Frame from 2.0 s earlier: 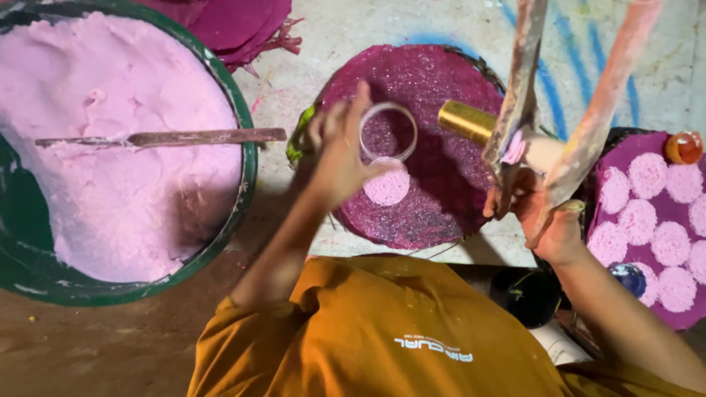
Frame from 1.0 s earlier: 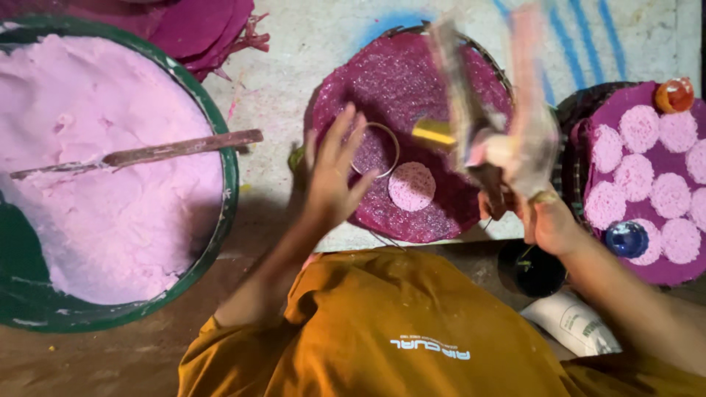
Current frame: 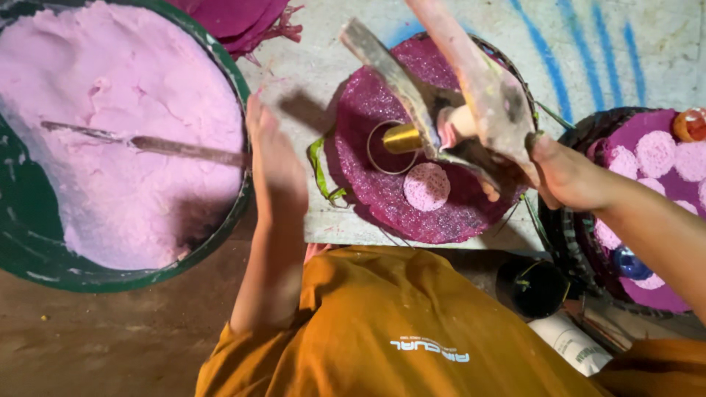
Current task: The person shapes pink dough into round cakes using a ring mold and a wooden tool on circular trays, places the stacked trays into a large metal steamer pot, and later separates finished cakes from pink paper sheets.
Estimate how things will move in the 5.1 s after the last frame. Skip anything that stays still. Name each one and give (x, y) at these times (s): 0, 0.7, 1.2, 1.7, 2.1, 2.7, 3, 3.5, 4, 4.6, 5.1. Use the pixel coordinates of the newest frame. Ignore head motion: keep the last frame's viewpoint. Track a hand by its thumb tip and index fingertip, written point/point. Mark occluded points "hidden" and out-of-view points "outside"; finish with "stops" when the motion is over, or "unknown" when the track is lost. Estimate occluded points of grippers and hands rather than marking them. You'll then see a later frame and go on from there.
wooden dough press with brass nozzle: (461, 124) (422, 120) (420, 118) (404, 124) (414, 115) (494, 111) (539, 109) (481, 109) (393, 70) (400, 60) (423, 58)
thin ring mold: (393, 147) (393, 147) (393, 147) (393, 147) (393, 147) (390, 149) (396, 129) (384, 99) stops
left hand: (262, 117)/(257, 98) (297, 55)/(318, 54) (315, 58)/(327, 66) (294, 49)/(311, 60) (310, 37)/(325, 50) (398, 185)/(380, 103) (402, 164)/(386, 88) (402, 61)/(370, 12) (285, 1)/(302, 21) outside/(315, 15) outside/(343, 15)
right hand: (541, 138)/(494, 176) (472, 121)/(478, 174) (463, 128)/(479, 168) (444, 132)/(456, 173) (455, 122)/(467, 160) (557, 157)/(497, 172) (596, 157)/(519, 155) (518, 133)/(498, 176) (427, 75)/(441, 101) (430, 71)/(447, 85) (459, 66)/(483, 88)

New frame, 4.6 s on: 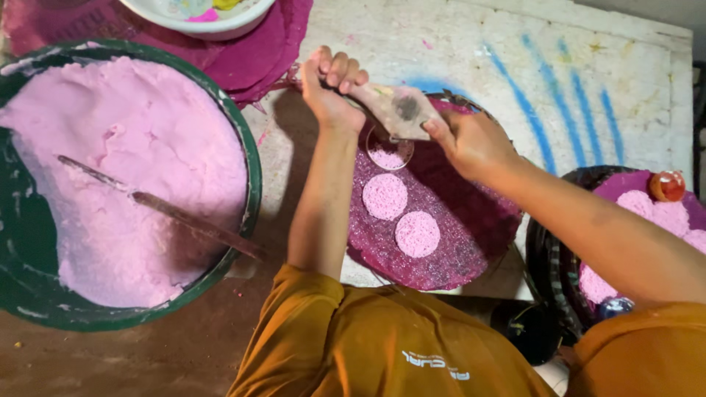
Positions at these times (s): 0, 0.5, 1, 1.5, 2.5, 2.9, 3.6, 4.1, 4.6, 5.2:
wooden dough press with brass nozzle: (399, 112) (420, 110) (403, 248) (380, 387) (234, 223) (190, 242) (21, 255) (17, 259) outside (112, 241)
long wooden-handled spatula: (160, 206) (160, 206) (160, 206) (160, 206) (160, 206) (160, 206) (160, 206) (50, 243) (53, 272) outside
left hand: (317, 53)/(324, 72) (340, 56)/(348, 71) (405, 262)/(412, 215) (313, 374)/(314, 356) (240, 278)/(242, 274) (203, 291)/(202, 287) (74, 246)/(19, 250) (64, 250)/(27, 253) (11, 256)/outside (128, 235)/(91, 205)
right hand: (427, 124)/(441, 134) (452, 120)/(474, 138) (460, 309)/(481, 243) outside/(467, 365) (296, 282)/(247, 293) (209, 258)/(154, 313) (201, 153)/(174, 139) (125, 211)/(124, 202) (184, 202)/(160, 198) (148, 266)/(127, 258)

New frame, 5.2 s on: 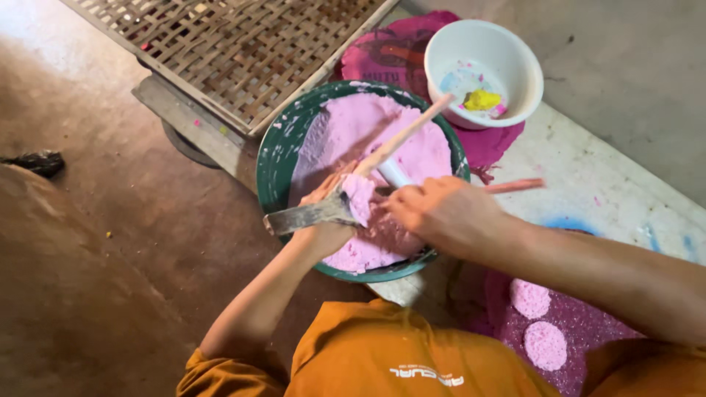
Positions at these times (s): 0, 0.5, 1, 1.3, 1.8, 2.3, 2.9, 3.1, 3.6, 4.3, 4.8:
wooden dough press with brass nozzle: (353, 193) (327, 135) (337, 138) (360, 171) (350, 185) (358, 188) (329, 167) (328, 146) (345, 128) (485, 226) (512, 343)
long wooden-handled spatula: (447, 192) (410, 225) (442, 199) (457, 169) (504, 167) (449, 190) (508, 210) (410, 163) (407, 191) (356, 194) (356, 194)
left hand: (364, 196)/(364, 165) (340, 145)/(332, 121) (348, 149)/(331, 112) (379, 188)/(367, 147) (368, 191)/(361, 183) (375, 196)/(370, 157) (346, 166)/(329, 132) (337, 154)/(307, 121) (355, 145)/(322, 103) (442, 283)/(465, 253) (501, 351)/(495, 321)
right hand: (414, 219)/(405, 206) (412, 225)/(398, 193) (444, 207)/(432, 187) (412, 189)/(409, 183) (457, 186)/(441, 175) (386, 199)/(382, 182) (453, 223)/(437, 206) (422, 189)/(397, 145) (409, 197)/(402, 173) (579, 211)/(523, 137) (554, 382)/(590, 370)

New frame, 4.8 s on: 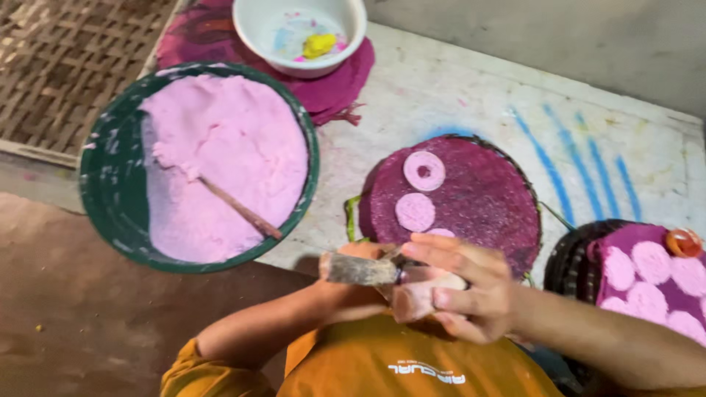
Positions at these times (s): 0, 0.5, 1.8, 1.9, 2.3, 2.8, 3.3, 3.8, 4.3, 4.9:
wooden dough press with brass nozzle: (403, 281) (494, 221) (504, 240) (500, 226) (487, 215) (491, 231) (538, 221) (581, 243) (519, 231) (466, 176)
thin ring mold: (424, 171) (424, 171) (424, 171) (424, 171) (424, 171) (424, 171) (449, 223) (452, 195) (448, 184) (448, 184)
round woven tray with magenta liner: (452, 212) (458, 212) (483, 214) stops
left hand: (408, 290)/(398, 263) (421, 218)/(438, 185) (452, 160)/(480, 146) (447, 150)/(464, 140) (428, 139)/(446, 138) (423, 181)/(443, 187) (429, 251)/(431, 200) (446, 227)/(433, 164) (457, 181)/(444, 141) (389, 115)/(407, 118)
right hand: (440, 302)/(438, 286) (510, 294)/(482, 248) (550, 265)/(507, 289) (554, 250)/(515, 281) (526, 243)/(508, 284) (543, 261)/(508, 276) (581, 267)/(515, 242) (616, 298)/(540, 261) (545, 255)/(511, 266) (499, 186)/(502, 234)

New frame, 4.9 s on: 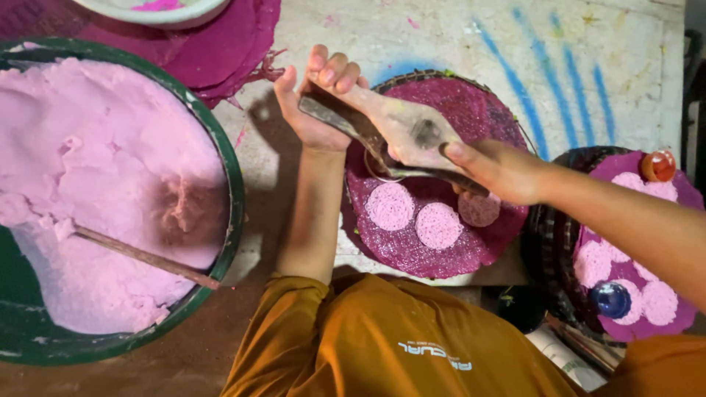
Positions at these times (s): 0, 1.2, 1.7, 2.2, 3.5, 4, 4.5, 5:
wooden dough press with brass nozzle: (410, 141) (415, 124) (424, 120) (471, 107) (547, 184) (517, 178) (398, 140) (386, 142)
thin ring mold: (386, 160) (386, 160) (386, 160) (386, 160) (386, 160) (374, 161) (368, 162) (368, 162)
left hand: (288, 73)/(314, 74) (319, 46)/(335, 49) (323, 48)/(365, 51) (361, 159)/(346, 111) (329, 174)/(320, 146) (361, 189)/(372, 173) (287, 75)/(313, 86) (291, 91)/(305, 106)
right hand: (453, 147)/(462, 193) (454, 133)/(464, 169) (462, 137)/(458, 160) (506, 153)/(465, 158) (573, 243)/(513, 200) (550, 231)/(492, 194) (438, 140)/(457, 179) (419, 146)/(450, 171)

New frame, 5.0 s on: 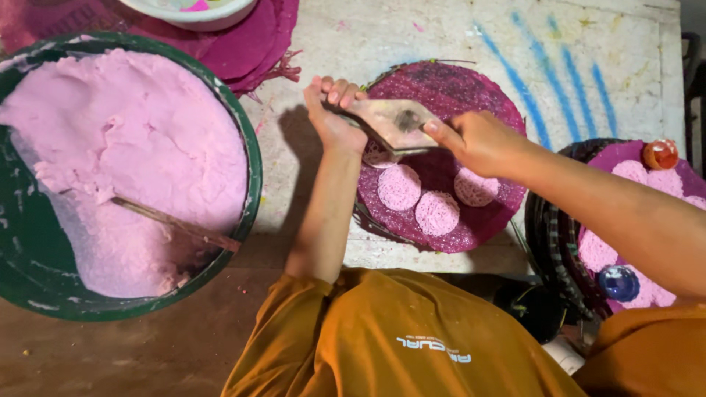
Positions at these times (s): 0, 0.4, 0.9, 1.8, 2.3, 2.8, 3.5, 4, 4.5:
wooden dough press with brass nozzle: (397, 125) (383, 120) (454, 94) (175, 325) (197, 228) (159, 227) outside (13, 239) (37, 236)
long wooden-handled spatula: (154, 214) (154, 214) (154, 214) (154, 214) (154, 214) (154, 214) (153, 159) (162, 186) (162, 194)
left hand: (312, 78)/(324, 92) (300, 62)/(308, 79) (428, 157)/(415, 109) (203, 334)/(238, 324) (226, 269)/(229, 265) (188, 273)/(181, 266) (32, 233)/outside (52, 227)/(4, 237) (39, 233)/(7, 224)
right hand: (427, 127)/(457, 154) (412, 126)/(418, 131) (498, 138)/(497, 121) (445, 331)/(440, 287) (239, 133)/(262, 131) (203, 218)/(143, 261) (193, 162)/(160, 129) (157, 205)/(140, 213) (192, 197)/(179, 191)

